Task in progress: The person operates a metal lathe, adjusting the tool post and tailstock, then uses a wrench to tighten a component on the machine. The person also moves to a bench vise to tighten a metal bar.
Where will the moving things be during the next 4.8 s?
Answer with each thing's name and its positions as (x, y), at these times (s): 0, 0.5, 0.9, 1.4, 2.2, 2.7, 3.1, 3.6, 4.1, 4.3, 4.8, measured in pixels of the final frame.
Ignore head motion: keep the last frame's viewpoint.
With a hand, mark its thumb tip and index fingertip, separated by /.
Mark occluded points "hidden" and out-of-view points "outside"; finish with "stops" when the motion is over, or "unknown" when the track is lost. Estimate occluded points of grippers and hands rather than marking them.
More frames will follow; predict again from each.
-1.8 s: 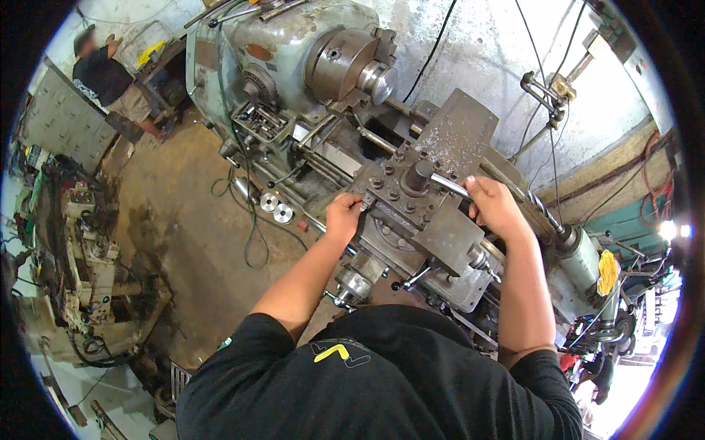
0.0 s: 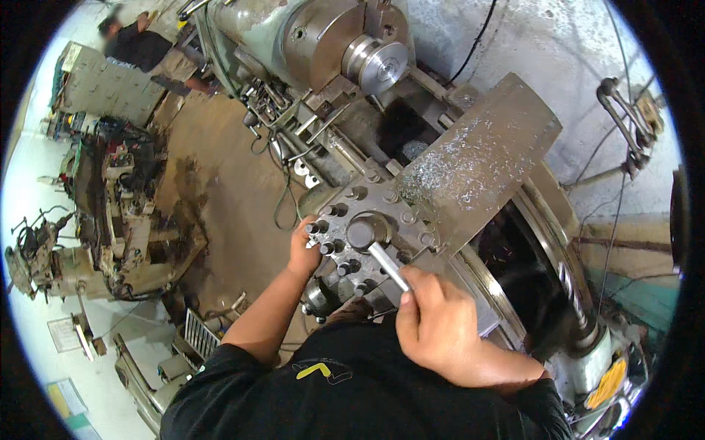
square tool post with boring bar: (369, 236) (359, 239) (373, 228) (381, 223) (378, 220) (371, 226) (392, 232) (378, 224) (383, 225) (381, 228) (385, 232)
chrome locking lever with black knob: (391, 268) (385, 263) (405, 187) (392, 175) stops
left hand: (324, 234)/(325, 225) (324, 231)/(322, 217) (325, 235)/(329, 221) (330, 235)/(332, 219) (301, 195)/(298, 188) (405, 332)/(409, 309) (359, 254)/(356, 228) (307, 252)/(305, 245) (329, 221)/(334, 207) (331, 231)/(334, 215) (331, 236)/(333, 218)
right hand: (409, 297)/(410, 269) (401, 306)/(397, 280) (446, 116)/(430, 132) (466, 143)/(440, 150) (481, 122)/(461, 126) (503, 230)/(499, 228) (464, 271)/(465, 257) (421, 167)/(413, 170) (400, 166)/(394, 165) (433, 150)/(409, 154) (454, 159)/(424, 164)

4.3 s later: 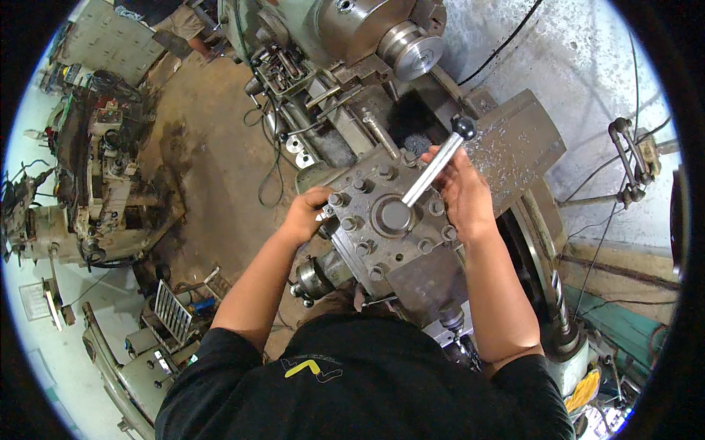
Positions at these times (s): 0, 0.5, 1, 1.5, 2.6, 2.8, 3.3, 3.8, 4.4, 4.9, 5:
right hand: (460, 150)/(433, 149) (479, 161)/(450, 161) (452, 114)/(453, 135) (449, 119)/(450, 139) (446, 115)/(447, 137) (444, 114)/(446, 136) (469, 145)/(459, 150) (496, 211)/(476, 201) (484, 195)/(463, 193) stops

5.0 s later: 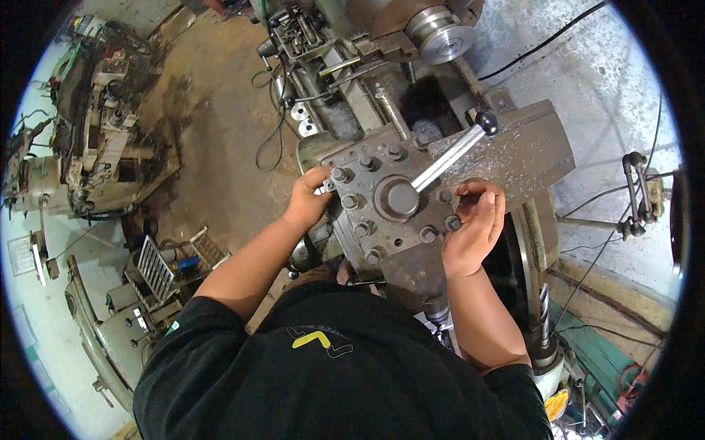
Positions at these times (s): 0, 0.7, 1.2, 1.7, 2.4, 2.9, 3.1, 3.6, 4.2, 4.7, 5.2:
chrome locking lever with black knob: (451, 155) (451, 155) (450, 154) (438, 261) (438, 231) (439, 235) (435, 236) (429, 234) (426, 237) (442, 262) (442, 262)
chrome cross-slide crank handle: hidden hidden hidden (288, 259) (288, 259) (288, 259) (289, 261) (296, 255) (288, 245) stops
left hand: (331, 192)/(336, 175) (329, 193)/(336, 174) (328, 193)/(334, 173) (334, 187)/(338, 166) (349, 182)/(353, 169) (308, 225)/(306, 234) (310, 228)/(308, 259) (309, 275)/(302, 274) (282, 240)/(277, 233) (276, 236)/(272, 231) (273, 232)/(270, 234)
right hand: (492, 192)/(471, 189) (490, 191)/(470, 188) (506, 134)/(489, 125) (508, 257)/(497, 240) (438, 230)/(462, 245) (467, 240)/(473, 258) (466, 242)/(467, 264) (457, 240)/(459, 262) (426, 240)/(445, 235) (410, 360)/(414, 350) (403, 364)/(402, 363)

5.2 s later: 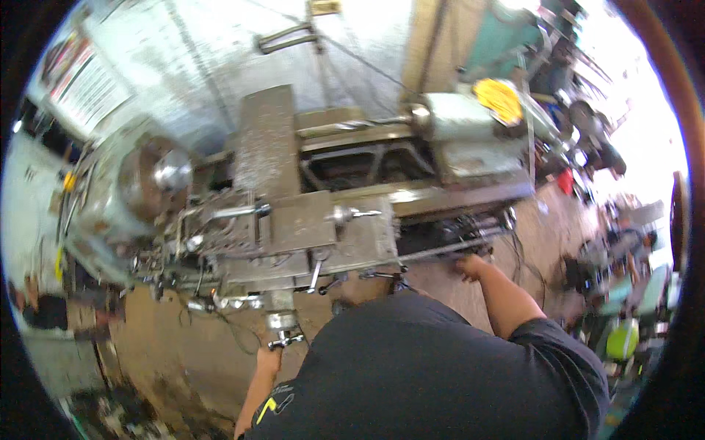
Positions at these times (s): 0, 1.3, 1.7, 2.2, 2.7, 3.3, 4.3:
large metal tailstock handwheel: hidden (561, 145) (551, 149) (547, 152) stops
left hand: (281, 349)/(284, 353) (375, 131)/(370, 140) (358, 124)/(368, 123) (367, 124)/(374, 122) (372, 122)/(375, 123) (375, 123)/(381, 122) (381, 125)/(382, 126)
right hand: (459, 268)/(460, 269) (559, 145)/(558, 139) (557, 154)/(557, 149) (590, 165)/(590, 165) (526, 255)/(525, 258) (523, 240)/(522, 242) (522, 248)/(521, 250)

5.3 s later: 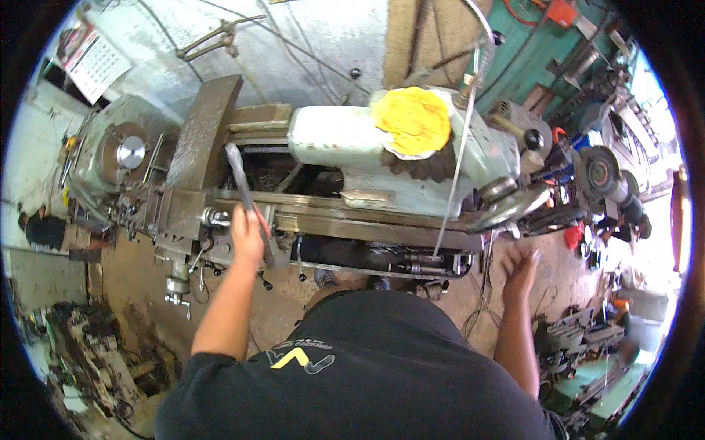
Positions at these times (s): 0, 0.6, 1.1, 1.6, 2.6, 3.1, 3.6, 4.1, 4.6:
large twist drill bit: (248, 200) (298, 267) (304, 288) (338, 300) hidden hidden hidden hidden hidden
large metal tailstock handwheel: (509, 209) (503, 193) (513, 186) (527, 187) hidden hidden hidden hidden hidden
left hand: (252, 209)/(255, 211) (299, 278)/(296, 276) (307, 300)/(305, 295) (340, 314)/(338, 306) (303, 382)/(302, 379) (245, 375)/(243, 371) (206, 331)/(214, 330) (200, 301)/(200, 301) (196, 306)/(197, 308)
right hand: (526, 254)/(524, 242) (514, 190)/(527, 184) (513, 209)/(558, 201) (364, 305)/(360, 294) (391, 271)/(398, 265) (369, 271)/(374, 268) (354, 273)/(358, 264) (313, 161)/(317, 156) (338, 113)/(342, 102)

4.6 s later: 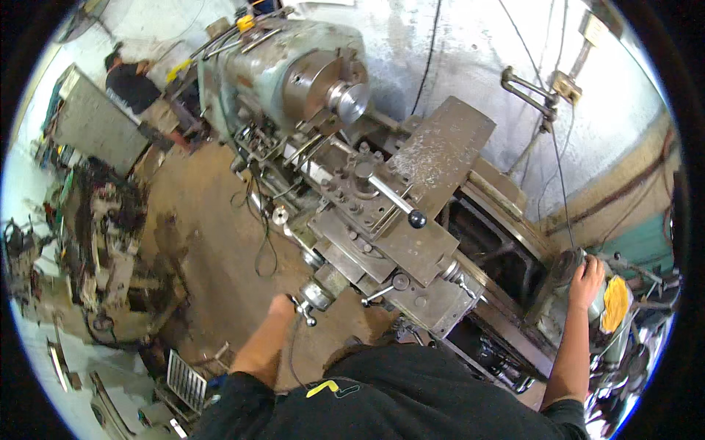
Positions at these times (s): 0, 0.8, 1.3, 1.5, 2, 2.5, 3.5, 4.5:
left hand: (297, 308)/(294, 309) (309, 318)/(307, 318) (311, 315)/(310, 314) (305, 320)/(302, 319) (309, 318)/(305, 318) (308, 317)/(306, 316) (315, 323)/(313, 322) (304, 314)/(303, 313)

